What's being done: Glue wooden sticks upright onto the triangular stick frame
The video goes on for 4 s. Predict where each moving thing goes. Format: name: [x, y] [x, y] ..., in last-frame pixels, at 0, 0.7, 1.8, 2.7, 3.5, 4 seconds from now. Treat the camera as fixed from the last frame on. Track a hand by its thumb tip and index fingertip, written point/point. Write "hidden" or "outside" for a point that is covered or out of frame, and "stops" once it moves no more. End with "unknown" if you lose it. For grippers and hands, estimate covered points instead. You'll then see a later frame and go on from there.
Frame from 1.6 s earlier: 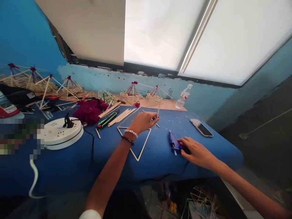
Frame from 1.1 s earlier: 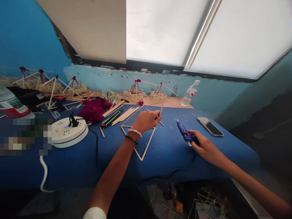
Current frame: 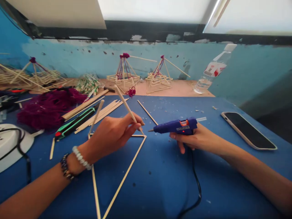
blue hot glue gun: [179, 127] [183, 137] [185, 143] [186, 143] [181, 149] [185, 150]
thin wooden stick: [130, 111] [119, 107] [137, 99] [143, 96] [162, 99] [165, 105]
left hand: [139, 124]/[140, 123] [142, 129]/[143, 129] [143, 130]/[146, 129] [144, 131]/[144, 129] [145, 132]/[145, 130] [146, 133]/[146, 128]
right hand: [169, 138]/[170, 140] [171, 146]/[176, 149] [174, 150]/[187, 152] [177, 149]/[189, 152] [174, 148]/[188, 157] [177, 150]/[190, 157]

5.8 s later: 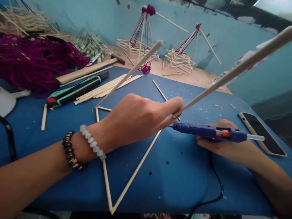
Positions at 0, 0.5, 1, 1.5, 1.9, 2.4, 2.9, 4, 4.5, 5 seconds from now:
blue hot glue gun: [211, 132] [204, 153] [189, 163] [179, 162] [186, 157] [209, 122] [210, 110] [209, 111] [205, 129] [199, 153]
thin wooden stick: [226, 79] [219, 96] [211, 89] [207, 95] [207, 95] [213, 95] [220, 93] [217, 97] [217, 96] [213, 99]
right hand: [198, 139]/[213, 146] [196, 143]/[213, 156] [204, 148]/[208, 166] [215, 159]/[206, 175] [214, 154]/[210, 167] [199, 131]/[211, 141] [201, 120]/[212, 129] [206, 126]/[217, 131] unknown

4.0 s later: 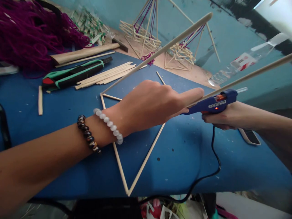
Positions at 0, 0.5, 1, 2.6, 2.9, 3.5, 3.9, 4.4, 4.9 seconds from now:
blue hot glue gun: [214, 103] [211, 118] [207, 138] [192, 140] [206, 138] [209, 128] [268, 153] stops
thin wooden stick: [230, 86] [230, 86] [226, 88] [195, 93] [196, 92] [188, 88] [184, 87] [195, 85] [219, 79]
left hand: [185, 111]/[176, 101] [185, 110]/[178, 99] [185, 112]/[177, 101] [186, 108]/[176, 103] [186, 108]/[176, 103] [183, 107]/[178, 99] [182, 107]/[176, 101] [181, 107]/[169, 103] unknown

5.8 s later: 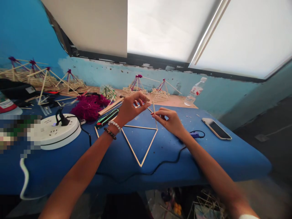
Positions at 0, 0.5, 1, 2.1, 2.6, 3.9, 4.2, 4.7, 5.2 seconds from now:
left hand: [151, 104]/[146, 103] [147, 103]/[147, 101] [145, 101]/[146, 100] [148, 98]/[144, 100] [147, 97]/[143, 100] [147, 99]/[144, 101] stops
right hand: [152, 116]/[150, 116] [151, 117]/[148, 116] [150, 117]/[147, 116] [153, 115]/[151, 117] [148, 132]/[155, 137] [148, 130]/[157, 136] [148, 131]/[157, 136] [149, 128]/[157, 135] [151, 125]/[148, 126]

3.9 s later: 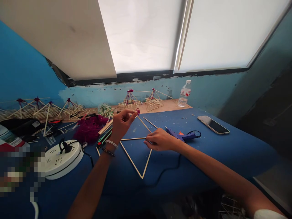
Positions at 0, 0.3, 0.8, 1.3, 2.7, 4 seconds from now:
right hand: [145, 142]/[154, 146] [145, 142]/[154, 145] [145, 139]/[154, 145] [147, 136]/[145, 138] [147, 132]/[147, 133] [147, 132]/[148, 133]

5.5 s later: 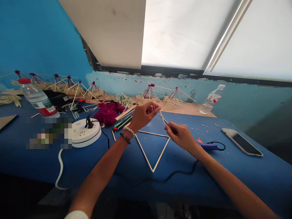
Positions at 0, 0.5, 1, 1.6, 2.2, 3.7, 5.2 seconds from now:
right hand: [166, 127]/[166, 131] [169, 125]/[168, 126] [167, 127]/[167, 130] stops

